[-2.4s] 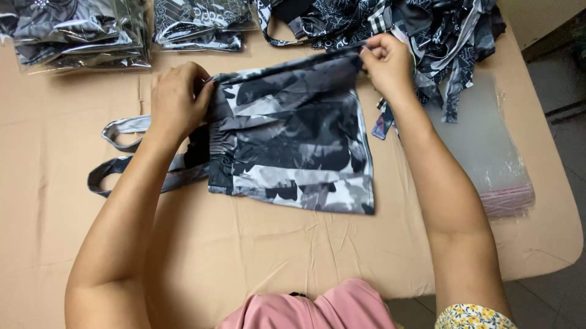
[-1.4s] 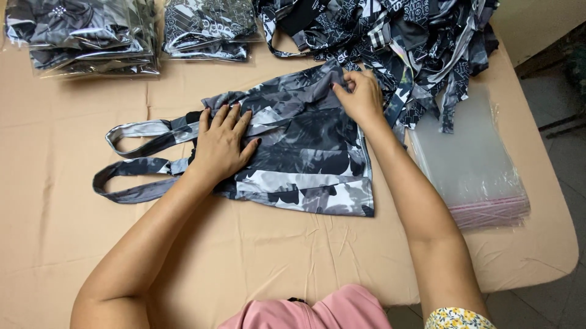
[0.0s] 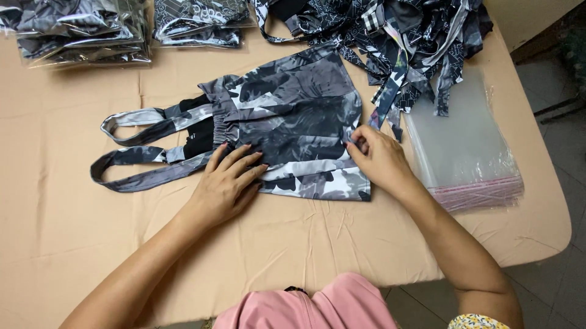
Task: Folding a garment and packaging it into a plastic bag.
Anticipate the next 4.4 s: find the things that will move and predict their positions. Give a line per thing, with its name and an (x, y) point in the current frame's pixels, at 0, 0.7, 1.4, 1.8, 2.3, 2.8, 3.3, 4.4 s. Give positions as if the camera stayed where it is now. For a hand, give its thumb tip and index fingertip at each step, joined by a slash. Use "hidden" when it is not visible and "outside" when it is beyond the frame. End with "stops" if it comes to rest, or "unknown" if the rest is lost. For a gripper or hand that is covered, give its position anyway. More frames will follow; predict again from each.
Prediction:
left hand: (257, 185)/(265, 166) (256, 186)/(266, 169) (262, 195)/(267, 174) (262, 196)/(266, 175) (263, 197)/(267, 178) (253, 187)/(259, 166) (90, 184)/(74, 165) (85, 152)/(83, 127)
right hand: (350, 150)/(354, 142) (364, 150)/(370, 128) (324, 210)/(314, 174) (346, 215)/(338, 209) (294, 140)/(298, 102) stops

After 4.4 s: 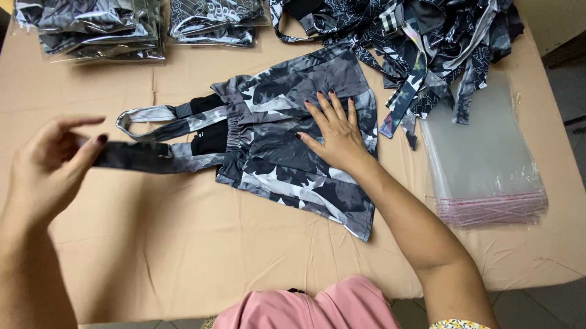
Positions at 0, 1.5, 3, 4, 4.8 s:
left hand: (99, 144)/(98, 119) (129, 138)/(114, 119) (286, 81)/(286, 55) (269, 138)/(269, 112) (272, 139)/(270, 107)
right hand: (301, 135)/(308, 102) (311, 126)/(318, 97) (310, 129)/(315, 103) (308, 128)/(312, 104) (307, 108)/(297, 109)

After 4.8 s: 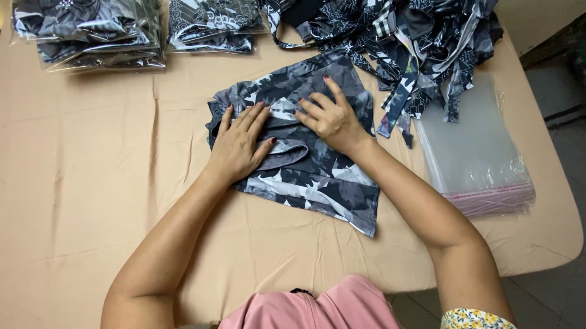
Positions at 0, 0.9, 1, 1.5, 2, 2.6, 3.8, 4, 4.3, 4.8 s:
left hand: (273, 141)/(270, 110) (273, 141)/(269, 115) (273, 141)/(269, 115) (269, 137)/(271, 116) (234, 193)/(234, 181) (235, 190)/(237, 181) (222, 204)/(232, 186) (230, 201)/(230, 193) (245, 206)/(238, 187) (257, 182)/(255, 176)
right hand: (306, 109)/(296, 111) (288, 158)/(281, 129) (288, 158)/(281, 130) (294, 157)/(287, 128) (356, 230)/(362, 204) (370, 213)/(368, 206) (383, 223)/(379, 214) (384, 193)/(378, 184) (377, 154)/(371, 146) (380, 146)/(375, 141)

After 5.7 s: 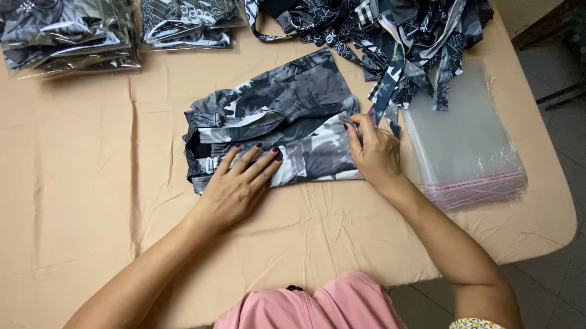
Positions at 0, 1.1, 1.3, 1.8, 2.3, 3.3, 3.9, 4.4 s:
left hand: (265, 180)/(279, 159) (272, 191)/(280, 159) (273, 191)/(281, 158) (250, 147)/(244, 113) (249, 150)/(240, 118) (199, 125)/(211, 116) (210, 133)/(211, 115) (211, 133)/(214, 112)
right hand: (348, 127)/(353, 119) (315, 179)/(316, 143) (321, 178)/(321, 142) (301, 127)/(297, 103) (288, 125)/(283, 126) (282, 132)/(288, 132) stops

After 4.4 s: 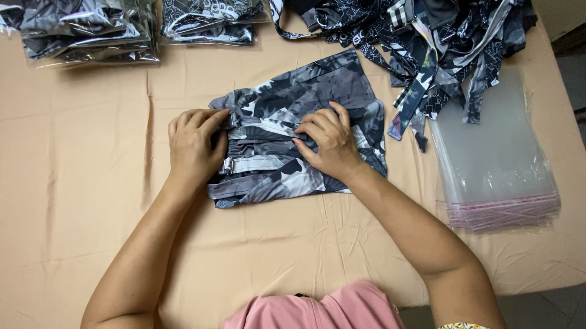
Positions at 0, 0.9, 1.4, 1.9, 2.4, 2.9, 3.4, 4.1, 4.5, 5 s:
left hand: (225, 134)/(230, 114) (227, 135)/(231, 122) (223, 141)/(232, 131) (220, 137)/(228, 121) (232, 150)/(218, 98) (240, 161)/(223, 101) (236, 158)/(226, 109) (236, 158)/(227, 112) (228, 143)/(223, 115) (219, 130)/(223, 113)
right hand: (294, 138)/(299, 133) (298, 137)/(299, 135) (301, 139)/(304, 138) (296, 141)/(302, 140) (295, 143)/(299, 138) (285, 152)/(297, 143) (291, 145)/(300, 143) (302, 140)/(298, 142) (299, 137)/(303, 142) (295, 136)/(301, 140)

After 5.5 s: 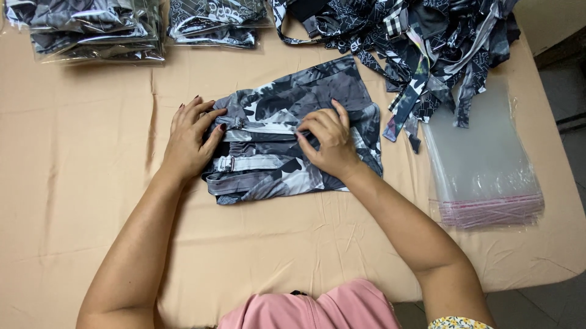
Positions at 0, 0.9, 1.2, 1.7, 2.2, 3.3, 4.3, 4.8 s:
grey and black patterned top with straps: (293, 135) (297, 135) (298, 134) (299, 134) (293, 135) (294, 147) stops
left hand: (223, 127)/(226, 111) (226, 127)/(229, 111) (226, 127)/(229, 111) (227, 127)/(230, 109) (211, 119)/(212, 101) (213, 120)/(219, 112) (290, 158)/(289, 126) (288, 159)/(288, 125)
right hand: (298, 135)/(302, 132) (367, 88)/(366, 77) (370, 102)/(373, 98) (371, 96)/(374, 92) (342, 72)/(323, 50) (376, 111)/(372, 107) (363, 140)/(353, 131) (317, 143)/(322, 109)

